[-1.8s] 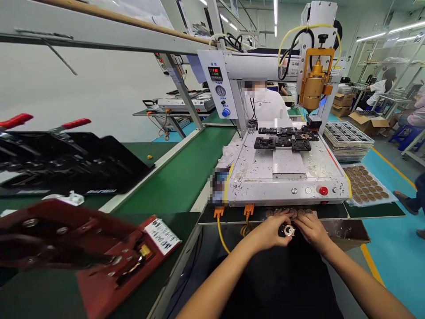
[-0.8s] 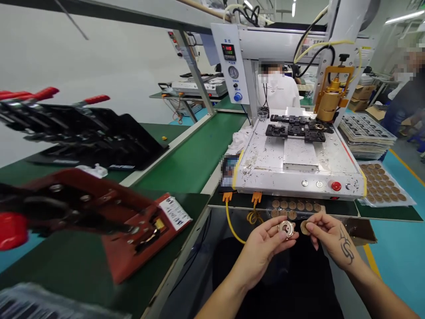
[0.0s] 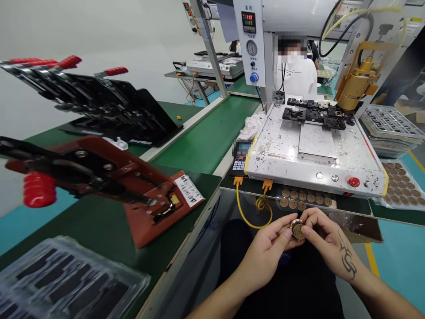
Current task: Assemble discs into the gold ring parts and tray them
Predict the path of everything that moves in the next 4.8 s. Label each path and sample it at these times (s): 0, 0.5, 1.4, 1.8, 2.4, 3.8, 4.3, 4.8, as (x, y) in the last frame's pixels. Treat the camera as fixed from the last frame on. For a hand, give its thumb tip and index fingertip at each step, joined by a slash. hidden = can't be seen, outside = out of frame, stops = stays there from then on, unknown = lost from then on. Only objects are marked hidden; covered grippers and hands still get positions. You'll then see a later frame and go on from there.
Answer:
gold ring part: (297, 229) (298, 230) (288, 222) (275, 226) (234, 209) (156, 213) (152, 220) (152, 220)
gold ring part with disc: (163, 211) (163, 211) (163, 211) (163, 211) hidden (58, 259) outside outside
brown round disc: (299, 230) (298, 230) (288, 224) (272, 232) (202, 236) (126, 227) (72, 255) hidden
toggle press lever with red grip: (39, 190) (39, 190) (39, 190) (39, 190) (27, 191) outside (14, 81) (11, 192)
left hand: (296, 230)/(300, 214) (296, 231)/(301, 215) (290, 228)/(287, 219) (278, 232)/(277, 230) (112, 213)/(121, 217) (85, 260)/(82, 247) outside unknown
right hand: (304, 226)/(308, 236) (303, 225)/(308, 236) (292, 219)/(291, 221) (278, 226)/(278, 222) (242, 216)/(228, 204) (153, 219)/(153, 210) outside (8, 234)/outside

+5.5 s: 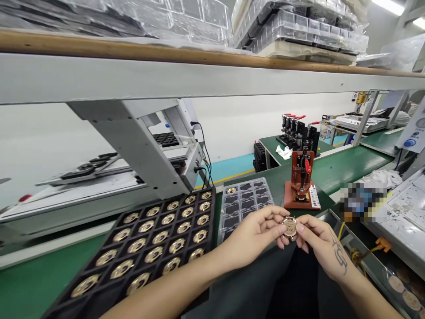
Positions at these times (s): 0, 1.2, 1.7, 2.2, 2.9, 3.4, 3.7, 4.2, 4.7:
gold ring part with disc: (290, 227) (104, 306) (95, 307) hidden hidden hidden hidden hidden hidden
gold ring part: (231, 191) (231, 191) (230, 189) (289, 197) outside hidden outside outside outside
left hand: (291, 227)/(291, 217) (119, 296)/(106, 309) (237, 189)/(235, 185) (289, 196)/(290, 199) outside outside outside outside outside
right hand: (297, 224)/(290, 232) (314, 272)/(307, 267) unknown

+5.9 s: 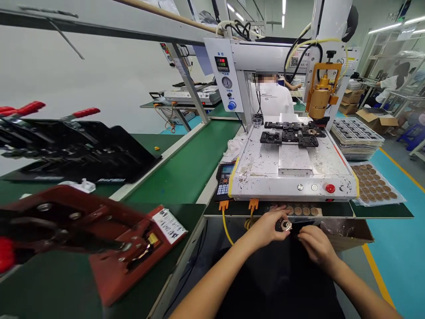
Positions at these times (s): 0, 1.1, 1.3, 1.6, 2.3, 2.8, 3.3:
gold ring part: (286, 225) (278, 243) (277, 246) (278, 248) (278, 246) (268, 246) (250, 260)
brown round disc: hidden (295, 243) (287, 245) (281, 249) (280, 245) (270, 244) (254, 255)
left hand: (287, 234)/(290, 224) (276, 243)/(282, 230) (276, 247)/(281, 231) (276, 250)/(281, 232) (280, 254)/(281, 234) (271, 252)/(271, 248) (255, 257)/(258, 257)
right hand: (303, 236)/(297, 236) (296, 235)/(301, 247) (289, 238)/(296, 248) (284, 243)/(290, 252) (284, 246)/(285, 244) (272, 243)/(273, 242) (260, 265)/(251, 243)

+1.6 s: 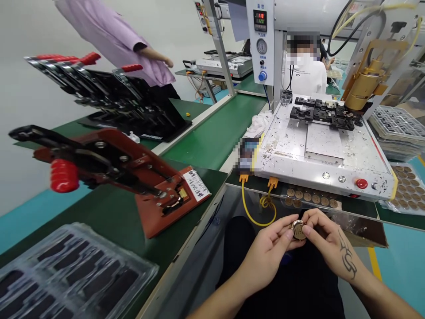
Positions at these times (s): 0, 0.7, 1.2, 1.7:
gold ring part: (299, 230) (297, 228) (290, 224) (274, 231)
brown round disc: (299, 231) (297, 227) (290, 224) (274, 231)
left hand: (297, 231)/(301, 215) (297, 236)/(300, 217) (292, 232)/(290, 228) (275, 232)/(277, 233)
right hand: (304, 226)/(308, 237) (301, 229)/(302, 228) (292, 223)/(291, 223) (279, 241)/(272, 218)

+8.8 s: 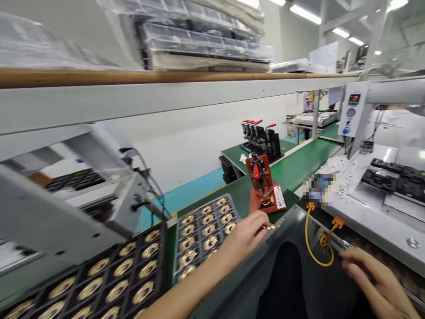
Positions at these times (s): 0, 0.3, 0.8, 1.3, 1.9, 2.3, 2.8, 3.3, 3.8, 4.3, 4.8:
gold ring part: hidden outside outside outside outside (402, 180) (392, 189) (373, 252) (360, 259) (357, 260) (365, 262)
gold ring part: (270, 228) (335, 233) outside outside outside outside outside outside stops
left hand: (267, 226)/(270, 231) (330, 236)/(337, 237) outside outside outside (401, 190)/(407, 183) (392, 198)/(398, 190) (366, 259)/(374, 250) (357, 268)/(367, 261) (354, 268)/(363, 263) (362, 271)/(370, 265)

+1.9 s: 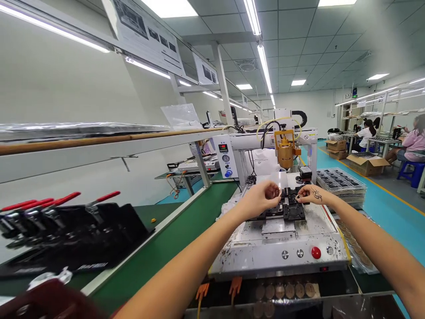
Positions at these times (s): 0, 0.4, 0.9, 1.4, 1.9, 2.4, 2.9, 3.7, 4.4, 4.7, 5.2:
gold ring part: (274, 192) (253, 221) (244, 237) (267, 306) outside outside outside outside outside outside outside
brown round disc: hidden hidden hidden hidden hidden hidden (300, 312) outside outside outside outside
left hand: (281, 199)/(280, 195) (255, 231)/(259, 220) (246, 247)/(251, 233) outside/(268, 301) outside/(274, 316) outside outside outside outside outside outside
right hand: (296, 197)/(298, 197) (298, 201)/(296, 197) (296, 196)/(298, 195) (336, 254)/(345, 254) (275, 304)/(271, 301) outside (300, 311)/(301, 311) outside outside outside outside

